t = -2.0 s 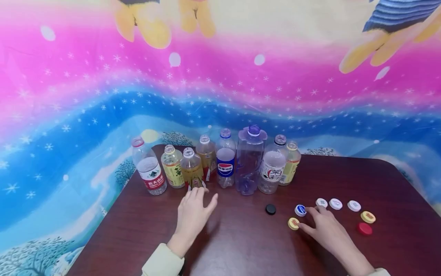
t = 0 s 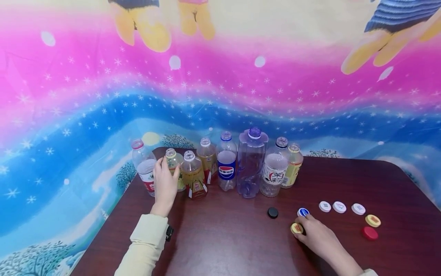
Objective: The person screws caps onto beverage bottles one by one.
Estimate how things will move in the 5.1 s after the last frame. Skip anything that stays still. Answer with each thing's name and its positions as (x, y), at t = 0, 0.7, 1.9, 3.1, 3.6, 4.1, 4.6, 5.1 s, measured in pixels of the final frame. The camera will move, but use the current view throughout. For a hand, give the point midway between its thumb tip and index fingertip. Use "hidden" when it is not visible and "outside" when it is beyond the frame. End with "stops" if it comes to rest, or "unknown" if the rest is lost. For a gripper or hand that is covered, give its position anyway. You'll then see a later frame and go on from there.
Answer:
bottle with pale yellow label: (175, 170) (174, 175) (180, 195) (257, 206) (263, 204) stops
yellow bottle cap: (297, 228) (299, 228) (300, 205) (280, 184) (269, 186) stops
left hand: (174, 161) (173, 164) (178, 181) (262, 196) (270, 201) stops
right hand: (298, 232) (300, 232) (301, 205) (281, 185) (269, 186) stops

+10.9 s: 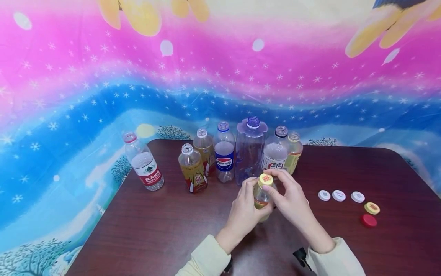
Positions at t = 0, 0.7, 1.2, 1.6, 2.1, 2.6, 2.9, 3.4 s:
bottle with pale yellow label: (262, 199) (262, 199) (262, 199) (261, 200) (236, 196) (195, 194) (173, 191) (166, 181)
yellow bottle cap: (266, 179) (266, 179) (266, 180) (265, 180) (236, 176) (190, 174) (164, 172) (157, 162)
left hand: (269, 192) (269, 192) (269, 193) (268, 193) (239, 189) (194, 186) (168, 185) (162, 175)
right hand: (266, 180) (266, 180) (266, 181) (265, 181) (295, 182) (352, 198) (366, 210) (364, 216)

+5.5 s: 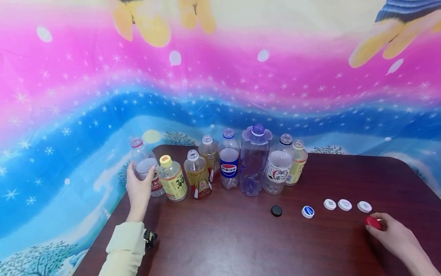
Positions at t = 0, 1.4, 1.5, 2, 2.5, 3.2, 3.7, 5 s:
clear water bottle with red and white label: (147, 169) (182, 204) (198, 206) (250, 206) (264, 204) stops
red bottle cap: (373, 222) (349, 189) (341, 186) (301, 175) (275, 171) (271, 174) stops
left hand: (143, 164) (178, 194) (194, 196) (250, 199) (268, 198) stops
right hand: (376, 222) (348, 190) (340, 186) (300, 173) (274, 170) (271, 174) (270, 170) (269, 171)

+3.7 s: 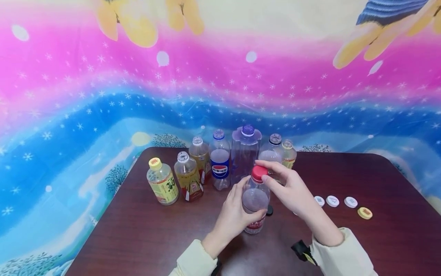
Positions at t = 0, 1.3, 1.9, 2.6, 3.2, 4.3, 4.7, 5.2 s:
clear water bottle with red and white label: (255, 203) (255, 203) (256, 202) (255, 203) (255, 203) (170, 197) (147, 199) (133, 194)
red bottle cap: (260, 172) (259, 173) (259, 173) (260, 173) (259, 174) (155, 167) (130, 170) (116, 165)
left hand: (260, 194) (260, 195) (260, 195) (260, 196) (259, 195) (166, 191) (142, 191) (127, 185)
right hand: (260, 170) (260, 170) (259, 171) (259, 174) (259, 174) (310, 192) (309, 209) (302, 211)

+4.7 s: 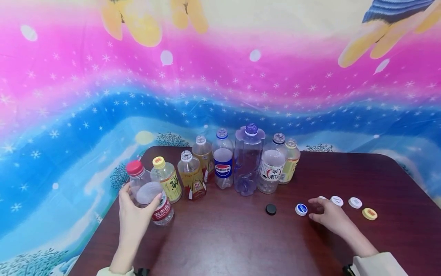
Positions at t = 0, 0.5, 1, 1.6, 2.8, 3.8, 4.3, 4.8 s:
clear water bottle with red and white label: (151, 197) (137, 192) (136, 187) (139, 184) stops
red bottle cap: (134, 168) (120, 163) (118, 160) (122, 156) stops
blue and white bottle cap: (301, 209) (301, 209) (301, 209) (301, 209) (303, 209) (305, 199) (298, 196) (294, 197)
left hand: (146, 189) (131, 183) (130, 179) (133, 177) (127, 179) (191, 163) (221, 148) (223, 147)
right hand: (312, 209) (306, 211) (304, 212) (302, 211) (304, 211) (307, 201) (299, 198) (295, 198)

